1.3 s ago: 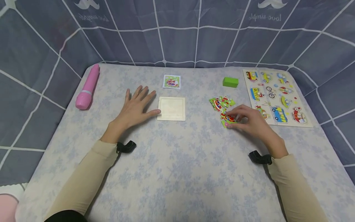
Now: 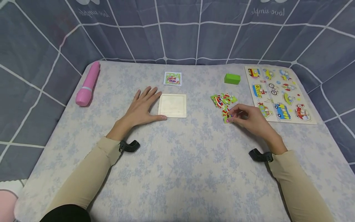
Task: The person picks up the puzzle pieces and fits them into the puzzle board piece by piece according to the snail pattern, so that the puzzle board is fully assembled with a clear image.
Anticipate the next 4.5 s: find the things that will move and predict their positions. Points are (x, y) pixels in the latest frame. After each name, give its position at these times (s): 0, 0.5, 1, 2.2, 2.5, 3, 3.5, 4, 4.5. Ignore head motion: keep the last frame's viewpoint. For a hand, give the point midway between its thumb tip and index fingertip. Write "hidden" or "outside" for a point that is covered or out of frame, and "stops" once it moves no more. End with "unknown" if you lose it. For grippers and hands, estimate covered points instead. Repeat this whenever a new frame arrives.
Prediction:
green puzzle piece with pink flower: (227, 120) (226, 116) (206, 106) (167, 99) stops
right hand: (227, 118) (225, 114) (204, 103) (168, 99) (167, 98) (189, 92) (220, 87) (224, 95) (223, 93)

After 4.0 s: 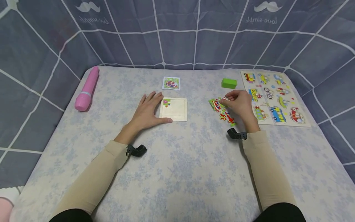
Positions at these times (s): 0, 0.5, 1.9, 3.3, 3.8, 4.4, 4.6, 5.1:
red, white and green corner puzzle piece: (225, 99) (222, 98) (184, 111) (181, 115) stops
right hand: (222, 99) (221, 97) (183, 105) (181, 110) (209, 93) (220, 103) (220, 103) (224, 100)

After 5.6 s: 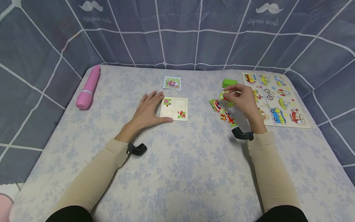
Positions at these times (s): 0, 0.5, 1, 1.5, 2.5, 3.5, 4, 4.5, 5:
green patterned edge puzzle piece: (223, 96) (196, 96) (175, 99) stops
light green corner puzzle piece: (230, 105) (230, 105) (230, 105) (230, 105) (230, 105) (231, 104) (231, 103) (231, 101) (229, 96)
right hand: (222, 92) (198, 95) (176, 97) (173, 99) (168, 103) (217, 92) (229, 101) (228, 101) (227, 94)

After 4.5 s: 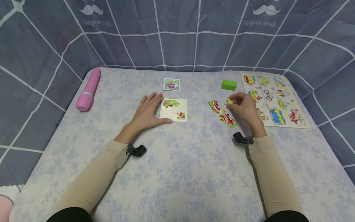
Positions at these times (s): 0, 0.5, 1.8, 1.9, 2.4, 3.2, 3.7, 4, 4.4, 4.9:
light green corner puzzle piece: (230, 102) (228, 97) (183, 101) stops
right hand: (227, 102) (226, 95) (180, 101) (180, 101) (178, 103) (195, 97) (223, 105) (221, 112) (220, 112) (224, 109)

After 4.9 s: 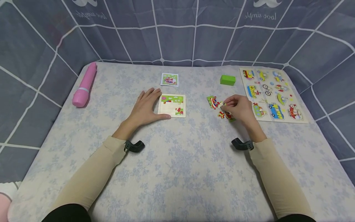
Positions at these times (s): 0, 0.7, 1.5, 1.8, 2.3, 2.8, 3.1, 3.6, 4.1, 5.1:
red and green edge puzzle piece: (223, 105) (200, 98) (180, 104) (179, 105) stops
right hand: (222, 105) (202, 96) (178, 103) (176, 105) (176, 104) (175, 105) (175, 105) (176, 112) (175, 113) (176, 105)

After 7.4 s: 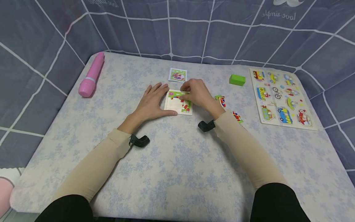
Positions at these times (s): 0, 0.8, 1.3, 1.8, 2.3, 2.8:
right hand: (178, 94) (183, 103) (185, 108) (212, 101) (234, 112) (232, 114)

